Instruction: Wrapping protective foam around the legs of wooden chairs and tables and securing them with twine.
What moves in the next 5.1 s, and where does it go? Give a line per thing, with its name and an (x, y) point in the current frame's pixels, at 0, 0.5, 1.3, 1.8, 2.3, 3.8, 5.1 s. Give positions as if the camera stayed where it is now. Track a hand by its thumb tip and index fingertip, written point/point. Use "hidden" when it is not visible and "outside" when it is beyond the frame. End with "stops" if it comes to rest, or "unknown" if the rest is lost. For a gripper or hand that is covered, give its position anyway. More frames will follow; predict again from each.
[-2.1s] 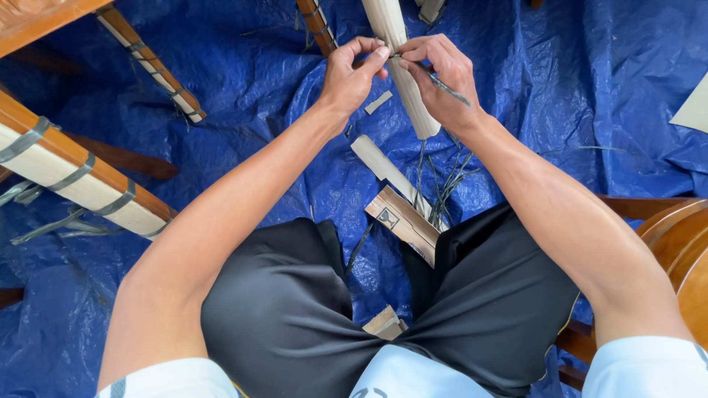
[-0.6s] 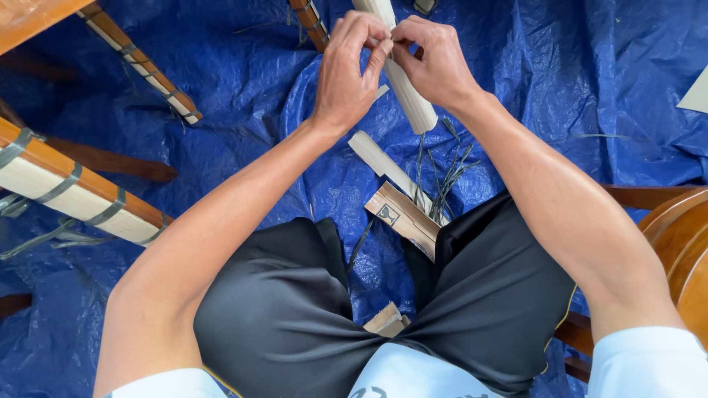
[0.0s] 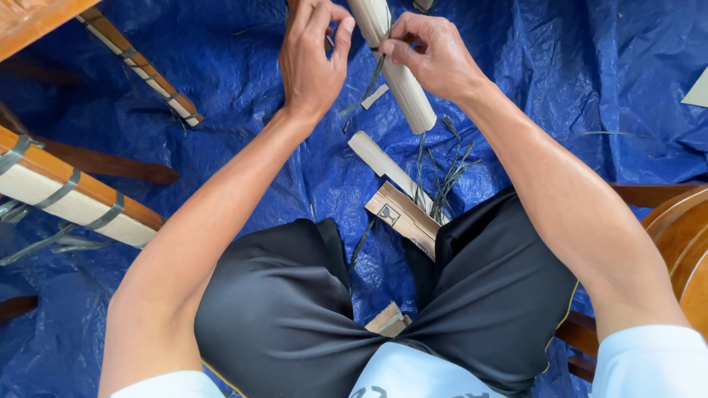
dark green twine piece: (378, 53) (383, 53) (382, 45) (383, 45) hidden (396, 59) (396, 59)
dark green twine piece: hidden hidden hidden (447, 129) (456, 116) (464, 93) (398, 28)
left hand: (351, 18)/(343, 20) (381, 57)/(375, 48) (376, 42)/(371, 37) (349, 41)/(342, 37) unknown
right hand: (383, 46)/(389, 48) (390, 56)/(392, 48) (392, 47)/(395, 42) (420, 57)/(426, 46) (457, 139)/(462, 136) (421, 79)/(424, 99) (408, 29)/(402, 30)

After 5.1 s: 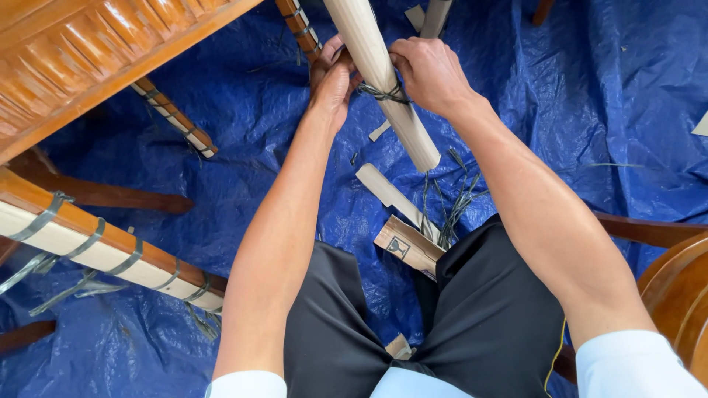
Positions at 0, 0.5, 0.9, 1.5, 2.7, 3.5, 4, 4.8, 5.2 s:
dark green twine piece: (387, 55) (392, 29) (393, 49) (408, 41) (361, 34) (374, 48) (377, 54) (366, 49) (366, 47)
left hand: (356, 46)/(353, 35) (351, 43)/(356, 33) (361, 46)/(370, 43) (355, 45)/(360, 43) (360, 68)/(355, 60) (374, 45)/(370, 40) (359, 50)/(354, 53) (334, 53)/(339, 57) (319, 41)/(322, 41)
right hand: (397, 56)/(391, 57) (411, 39)/(401, 30) (406, 48)/(400, 43) (419, 37)/(403, 27) (376, 38)/(372, 33) (368, 61)/(364, 50) (371, 56)/(368, 47) (384, 46)/(390, 40) (402, 27)/(404, 34)

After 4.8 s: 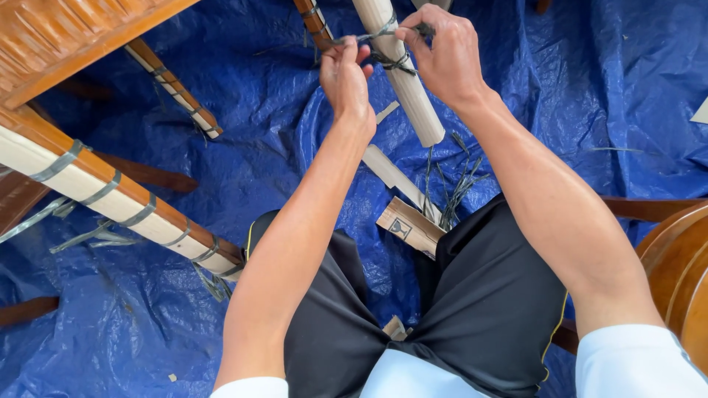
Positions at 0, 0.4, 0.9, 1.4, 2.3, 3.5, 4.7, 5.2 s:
dark green twine piece: (382, 32) (379, 31) (379, 27) (373, 30) (381, 17) (378, 31) (374, 29) hidden
left hand: (347, 37)/(352, 41) (331, 25)/(334, 25) (334, 30)/(337, 30) (331, 29)/(332, 29) (378, 17)/(369, 5) (372, 34)/(365, 31) (355, 11)/(349, 23) unknown
right hand: (400, 29)/(407, 23) (419, 10)/(421, 18) (401, 26)/(400, 24) (397, 16)/(406, 29) (378, 31)/(384, 35) (378, 36)/(380, 25) (394, 35)/(399, 36) unknown

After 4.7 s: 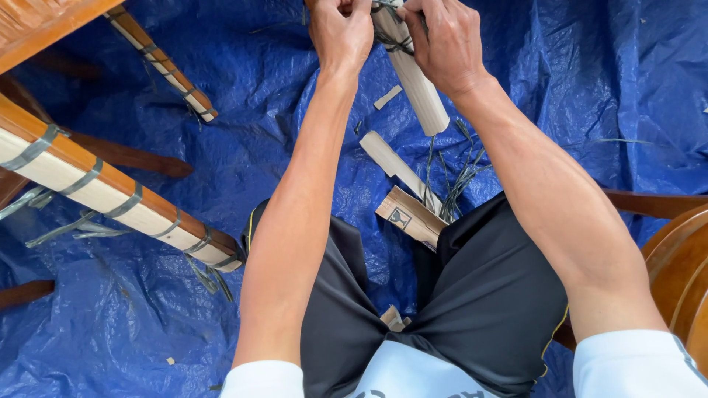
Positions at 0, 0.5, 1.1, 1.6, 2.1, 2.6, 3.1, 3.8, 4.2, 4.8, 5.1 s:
dark green twine piece: hidden (471, 130) (471, 130) (476, 137) (508, 89) (422, 3) outside outside outside outside outside

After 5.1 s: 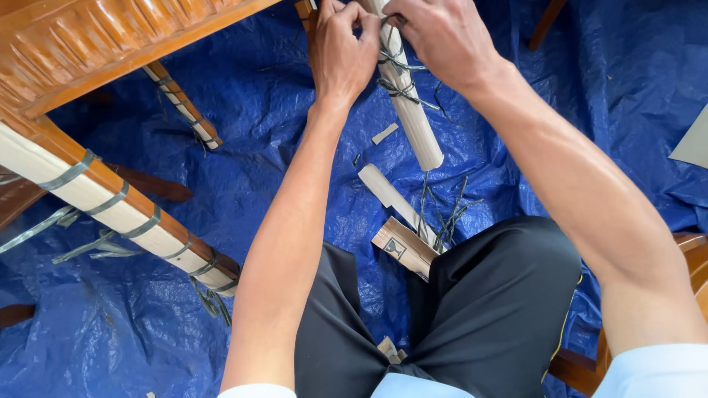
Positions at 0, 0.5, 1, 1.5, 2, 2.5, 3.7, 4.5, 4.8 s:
left hand: (374, 16)/(365, 30) (350, 10)/(367, 18) (320, 13)/(336, 23) (321, 18)/(338, 28) (387, 6)/outside (378, 9)/(371, 7) (377, 19)/(372, 14) (375, 21)/(369, 15) (362, 21)/(345, 14)
right hand: (399, 28)/(391, 19) (403, 20)/(409, 15) (421, 11)/(415, 21) (396, 13)/(394, 21) (386, 7)/(390, 13) (383, 9)/(381, 13) (384, 3)/(383, 7) (388, 17)/(384, 7) (392, 14)/(395, 21)

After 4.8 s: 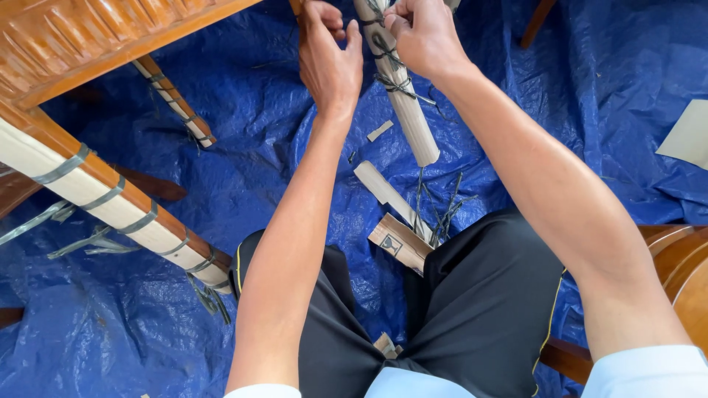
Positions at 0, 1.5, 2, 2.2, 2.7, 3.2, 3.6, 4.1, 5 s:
dark green twine piece: hidden hidden (427, 194) (427, 194) (417, 198) (386, 148) (476, 139) (449, 113) (412, 116)
left hand: (360, 20)/(343, 13) (362, 72)/(352, 67) (402, 198)/(398, 194) (434, 225)/(430, 215) (415, 197)/(406, 183) (375, 144)/(377, 143) (379, 67)/(381, 70) (398, 123)/(403, 96) (391, 122)/(390, 123)
right hand: (390, 14)/(393, 21) (468, 20)/(463, 35) unknown

